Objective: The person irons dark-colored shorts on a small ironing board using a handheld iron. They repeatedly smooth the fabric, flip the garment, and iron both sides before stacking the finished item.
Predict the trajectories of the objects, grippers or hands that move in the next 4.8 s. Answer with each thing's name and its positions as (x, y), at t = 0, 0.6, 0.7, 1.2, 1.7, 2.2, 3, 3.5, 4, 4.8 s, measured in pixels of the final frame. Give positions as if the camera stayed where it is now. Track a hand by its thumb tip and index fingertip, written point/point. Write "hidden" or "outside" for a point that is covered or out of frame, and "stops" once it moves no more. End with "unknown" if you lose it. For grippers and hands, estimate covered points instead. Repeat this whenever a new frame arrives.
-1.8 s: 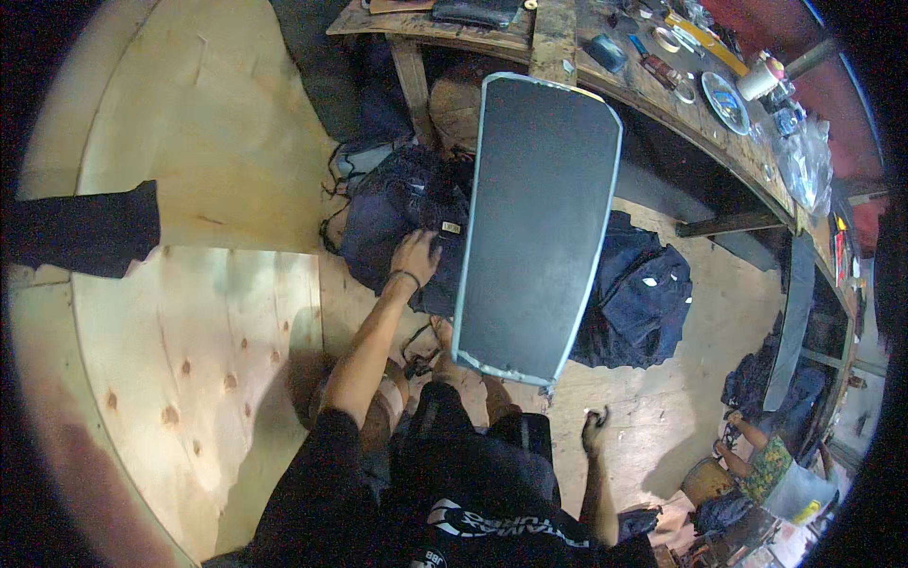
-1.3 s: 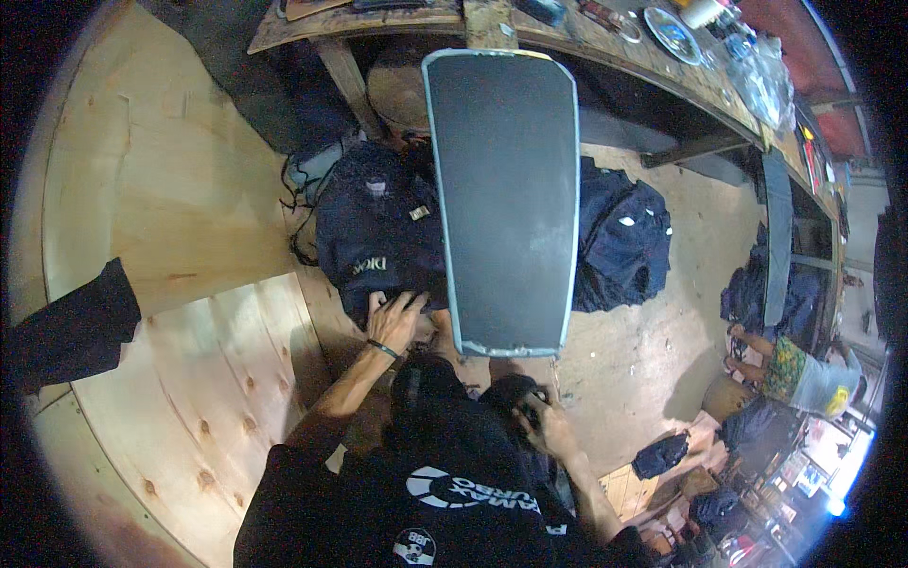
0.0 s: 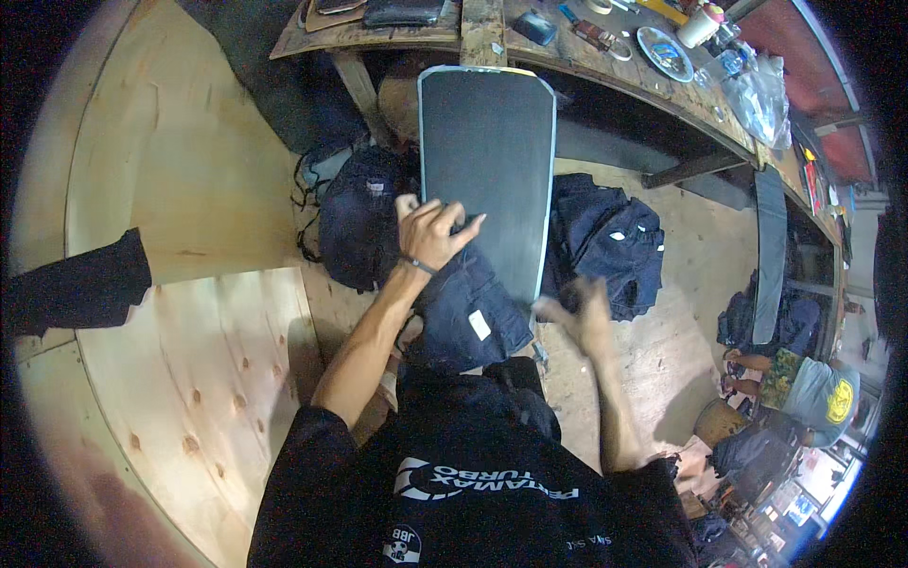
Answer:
dark denim shorts with DIOR print: (463, 310) (460, 224) (464, 232) (472, 207) (470, 209) (472, 217) (476, 208) (480, 212) (482, 219) (505, 229)
small dark handheld pressing block: (570, 297) (580, 228) (551, 269) (545, 254) (540, 248) (475, 305) (464, 272) (481, 277) (456, 289) (512, 246)
left hand: (471, 227)/(448, 232) (531, 225)/(523, 167) (518, 231)/(512, 175) (522, 223)/(524, 172) (505, 186)/(496, 172) (507, 206)/(513, 193) (501, 193)/(508, 112) (497, 188)/(502, 109) (498, 186)/(503, 110) (471, 269)/(428, 211)
right hand: (559, 301)/(578, 288) (542, 225)/(571, 227) (530, 243)/(557, 242) (512, 248)/(543, 237) (515, 236)/(542, 229) (483, 312)/(483, 266) (473, 284)/(438, 237) (481, 306)/(456, 262) (468, 321)/(441, 285) (486, 236)/(495, 191)

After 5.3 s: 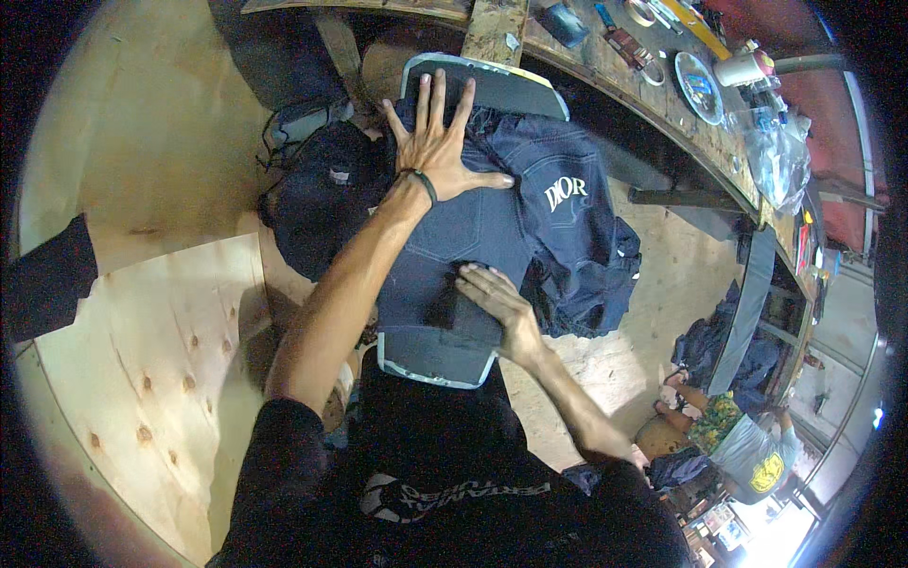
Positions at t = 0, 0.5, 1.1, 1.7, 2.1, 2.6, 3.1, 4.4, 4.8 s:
dark denim shorts with DIOR print: (497, 220) (494, 224) (485, 224) (486, 214) (476, 225) (453, 277) (437, 340) (433, 226) (440, 214)
small dark handheld pressing block: (477, 312) (497, 280) (440, 364) (447, 270) (527, 238) (487, 320) (454, 371) (464, 297) (406, 270)
left hand: (504, 188)/(463, 82) (507, 180)/(466, 78) (520, 178)/(513, 94) (519, 183)/(515, 93) (512, 164)/(497, 88) (396, 295)/(391, 285) (381, 343)/(366, 324) (482, 217)/(523, 155) (507, 211)/(531, 100)
right hand: (483, 304)/(481, 256) (479, 361)/(459, 319) (439, 368)/(417, 328) (448, 320)/(419, 276) (496, 247)/(500, 193) (494, 313)/(501, 275) (451, 347)/(457, 321) (457, 307)/(471, 265) (414, 288)/(396, 228)

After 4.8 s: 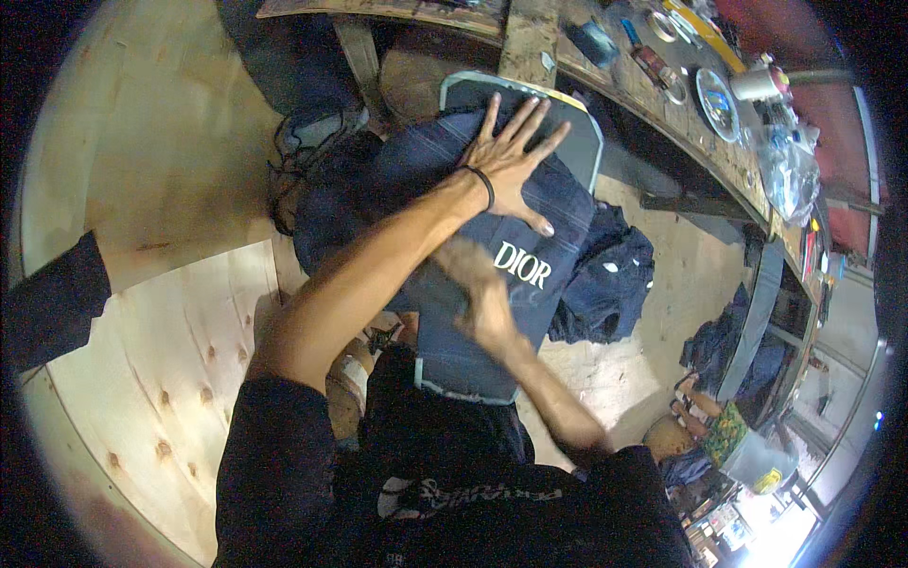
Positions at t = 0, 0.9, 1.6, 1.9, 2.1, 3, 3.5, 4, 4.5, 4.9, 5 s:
dark denim shorts with DIOR print: (475, 234) (477, 257) (477, 265) (479, 274) (469, 316) (473, 348) (472, 338) (478, 327) (467, 330) (475, 299) (482, 276)
small dark handheld pressing block: (444, 291) (459, 388) (587, 233) (594, 250) (558, 329) (537, 378) (569, 349) (561, 320) (576, 356) (566, 282) (581, 228)
left hand: (540, 231)/(567, 122) (537, 269)/(570, 180) (425, 196)/(407, 195) (427, 235)/(412, 231) (411, 311)/(402, 298) (468, 323)/(463, 313) (417, 307)/(397, 278) (481, 283)/(465, 245) (488, 389)/(484, 358) (450, 250)/(405, 217) (459, 189)/(414, 160)
right hand: (451, 308)/(435, 249) (464, 389)/(437, 349) (574, 236)/(602, 206) (577, 268)/(593, 225) (551, 343)/(567, 303) (522, 392)/(548, 353) (551, 341)/(583, 326) (543, 326)/(570, 306) (562, 352)/(579, 340) (534, 272)/(585, 259) (554, 220)/(602, 218)

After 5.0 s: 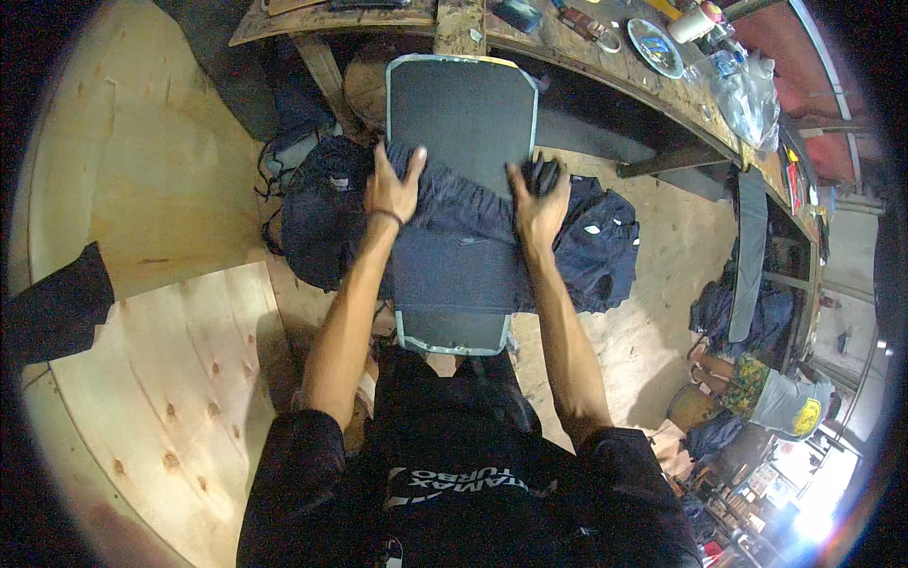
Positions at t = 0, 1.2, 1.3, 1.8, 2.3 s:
dark denim shorts with DIOR print: (454, 239) (437, 202) (434, 204) (435, 196) (441, 203)
small dark handheld pressing block: (541, 177) (415, 336) (432, 275) (446, 302) (465, 323)
left hand: (419, 160)/(378, 146) (508, 189)/(515, 104) (508, 187)/(514, 103) (501, 185)/(506, 103) (497, 179)/(504, 97)
right hand: (512, 173)/(559, 166) (424, 329)/(390, 286) (434, 336)/(399, 292) (449, 329)/(424, 290) (461, 346)/(441, 303)

